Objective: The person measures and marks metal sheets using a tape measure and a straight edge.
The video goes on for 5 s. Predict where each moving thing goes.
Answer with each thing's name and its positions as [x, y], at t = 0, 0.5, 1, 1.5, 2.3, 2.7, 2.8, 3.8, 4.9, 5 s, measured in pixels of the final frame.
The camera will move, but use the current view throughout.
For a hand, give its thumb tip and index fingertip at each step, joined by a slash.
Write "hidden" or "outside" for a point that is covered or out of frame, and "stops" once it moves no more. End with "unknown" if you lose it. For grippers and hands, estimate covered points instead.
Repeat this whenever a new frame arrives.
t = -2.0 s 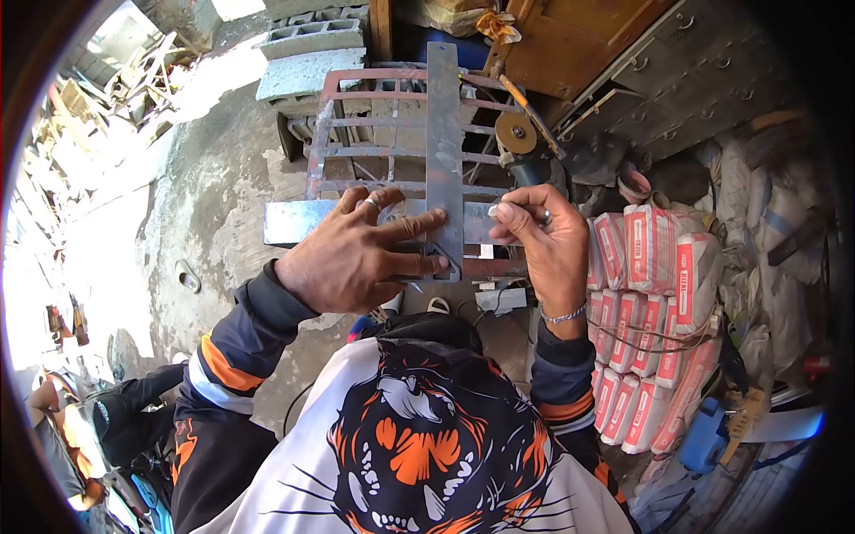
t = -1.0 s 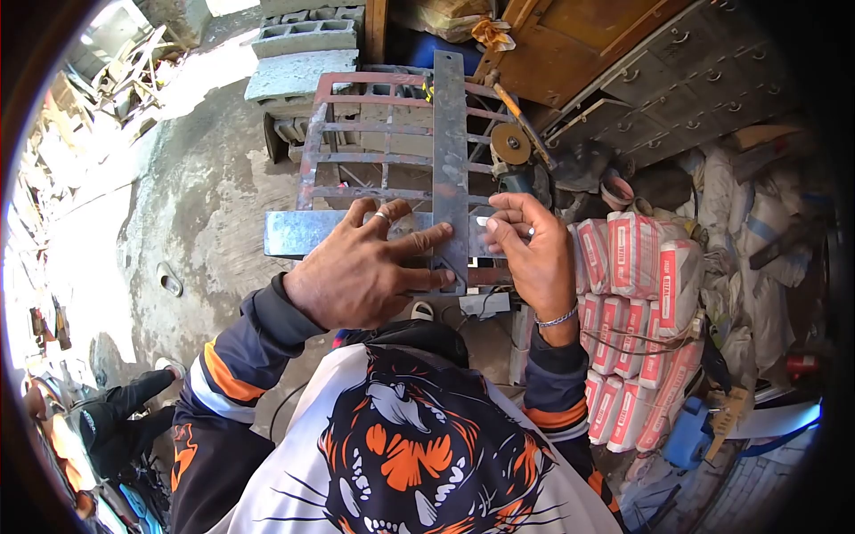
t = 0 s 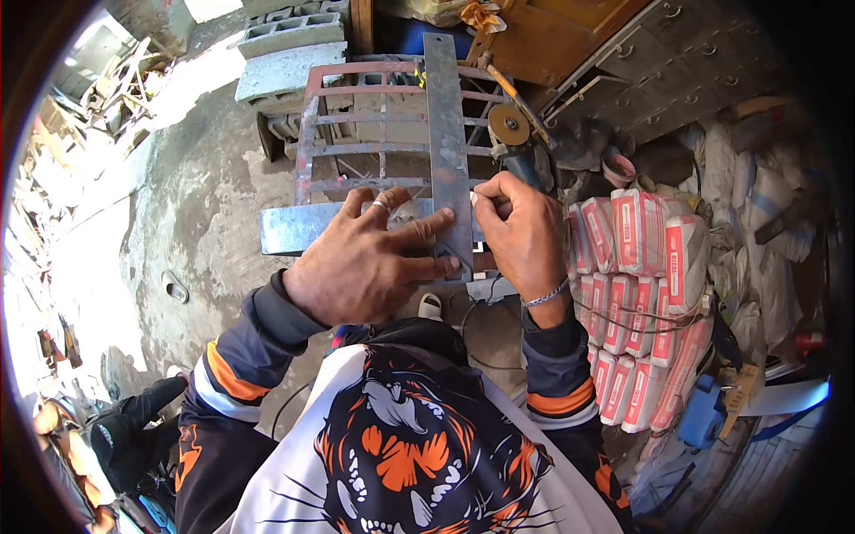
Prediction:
steel try square: [449, 171] [449, 171] [450, 173] [449, 175] [449, 184] [426, 178] [404, 150] [347, 133] [377, 195] [403, 216]
galvanized metal channel piece: [414, 214] [414, 214] [414, 214] [414, 214] [410, 227] [415, 245] [415, 246] [434, 225] [453, 206] [469, 221]
small white chalk piece: [473, 196] [469, 193] [483, 240] [467, 191] hidden hidden hidden [507, 201] hidden hidden
left hand: [406, 284]/[454, 268] [405, 283]/[452, 262] [400, 276]/[449, 256] [403, 281]/[451, 260] [406, 281]/[457, 261] [365, 232]/[377, 175] [342, 206]/[345, 151] [328, 273]/[369, 167] [450, 281]/[440, 207] [473, 288]/[446, 222]
right hand: [479, 200]/[485, 197] [474, 192]/[480, 194] [490, 246]/[492, 244] [473, 188]/[480, 187] [517, 216]/[507, 203] [504, 232]/[511, 208] [505, 233]/[513, 209] [474, 241]/[501, 207] [376, 327]/[398, 287] [398, 333]/[418, 295]

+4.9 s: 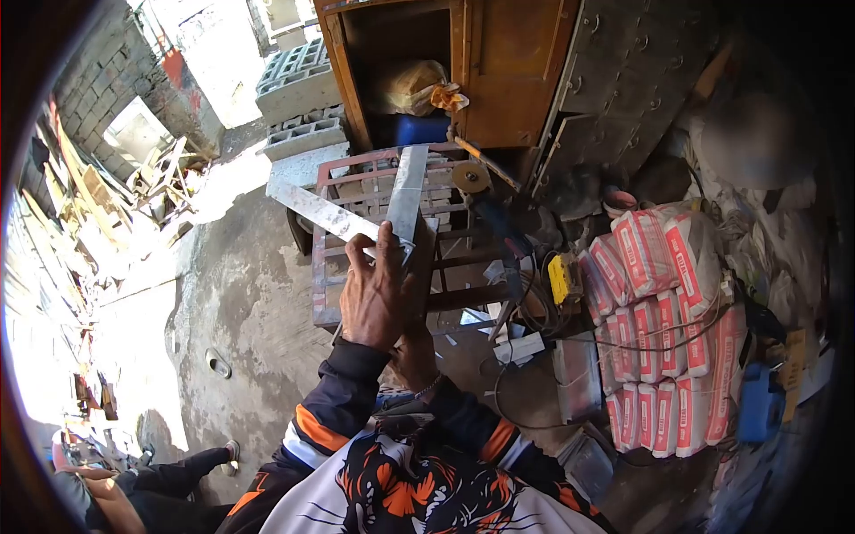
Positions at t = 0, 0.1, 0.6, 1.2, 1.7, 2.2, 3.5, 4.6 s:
steel try square: [341, 222] [357, 232] [371, 175] [192, 62] [369, 220] [421, 234] [362, 174] [424, 235]
galvanized metal channel piece: [407, 234] [415, 238] [411, 249] [422, 243] [418, 235] [409, 263] [423, 261] [421, 267]
left hand: [406, 284]/[382, 224] [422, 284]/[387, 233] [390, 238]/[393, 194] [154, 125]/[153, 108] [328, 135]/[333, 148] [354, 181]/[366, 181] [391, 230]/[392, 196] [359, 181]/[375, 173]
right hand: [369, 347]/[386, 313] [380, 342]/[396, 312] [381, 347]/[398, 324] [393, 349]/[403, 338] [399, 348]/[409, 322] [412, 367]/[419, 346] [416, 368]/[426, 346] [416, 373]/[431, 340]

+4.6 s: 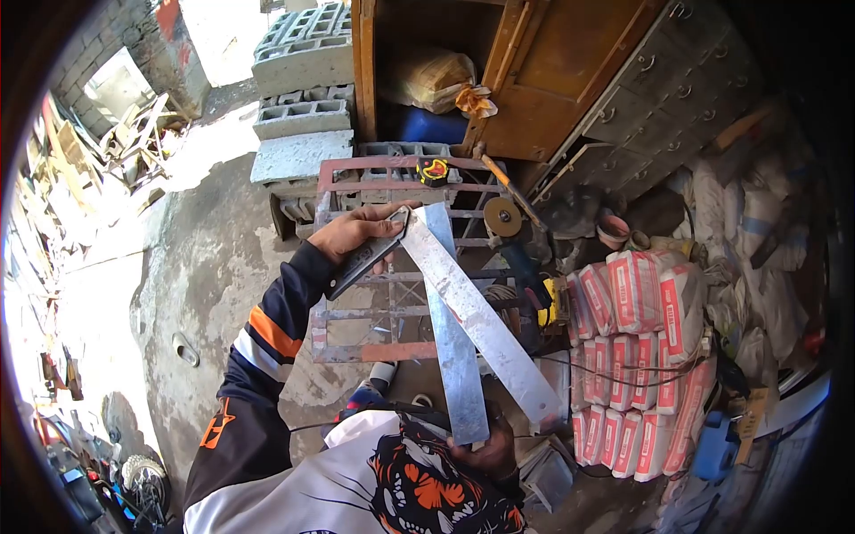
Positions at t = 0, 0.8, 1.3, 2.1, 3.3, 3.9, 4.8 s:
steel try square: [468, 304] [451, 305] [462, 305] [477, 307] [501, 309] [495, 307] [503, 304]
galvanized metal channel piece: [452, 327] [444, 331] [442, 327] [456, 329] [480, 332] [484, 322] [484, 322]
left hand: [397, 225]/[413, 211] [400, 227]/[417, 211] [414, 224]/[426, 202] [429, 226]/[439, 205] [453, 227]/[460, 206] [461, 223]/[465, 204] [463, 220]/[469, 210]
right hand: [446, 446]/[462, 414] [433, 446]/[445, 413] [445, 447]/[445, 412] [463, 425]/[456, 388] [496, 425]/[485, 388] [517, 407]/[506, 384] [510, 292]/[508, 305]

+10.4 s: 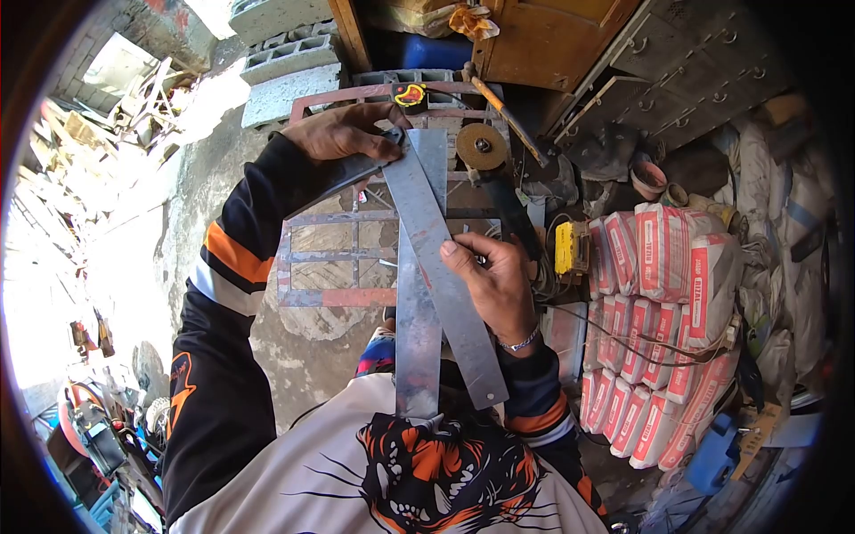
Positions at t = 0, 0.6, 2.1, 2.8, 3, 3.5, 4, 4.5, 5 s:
small white chalk piece: hidden hidden hidden [441, 150] [421, 130] [411, 123] hidden hidden hidden
right hand: [443, 247]/[439, 252] [445, 246]/[447, 245] [450, 244]/[452, 241] [458, 155]/[446, 152] [434, 135]/[428, 130] [423, 122]/[421, 115] [411, 124]/[412, 121] [404, 123]/[408, 113] [414, 136]/[415, 131]

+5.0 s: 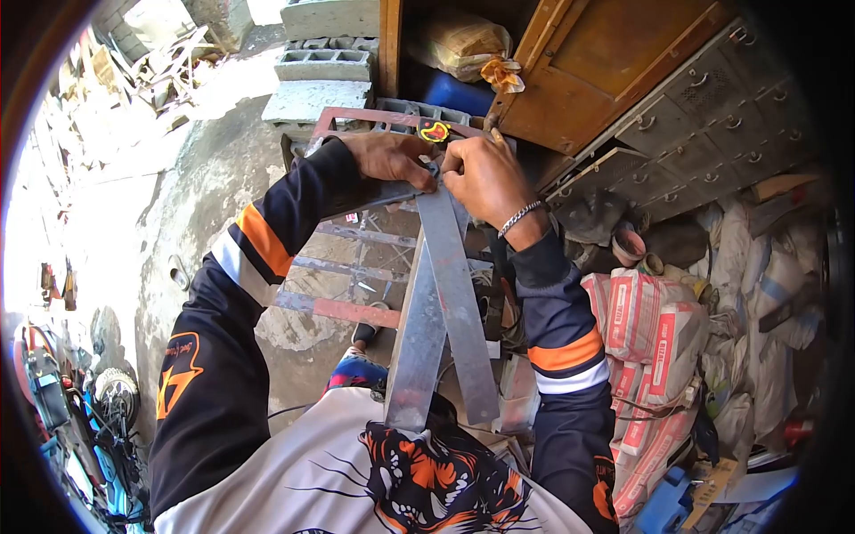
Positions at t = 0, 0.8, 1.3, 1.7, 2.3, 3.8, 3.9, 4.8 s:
steel try square: [453, 280] [452, 283] [448, 281] [450, 285] [450, 280] [604, 292] [617, 311] [574, 359]
galvanized metal channel piece: [423, 300] [423, 300] [423, 300] [423, 300] [423, 300] [423, 300] [423, 300] [358, 266]
small white chalk piece: hidden [483, 272] [439, 164] hidden hidden hidden hidden hidden
left hand: [430, 188]/[432, 168] [428, 189]/[431, 175] [422, 191]/[427, 174] [423, 193]/[427, 173] [423, 187]/[425, 171] [422, 266]/[415, 186] [426, 343]/[402, 218] [300, 245]/[302, 217]
right hand: [450, 173]/[451, 169] [490, 274]/[494, 274] [445, 165]/[450, 163] [440, 164]/[443, 162] [483, 296]/[484, 293] [562, 394]/[541, 390] [567, 403]/[551, 398] [519, 425]/[510, 418]

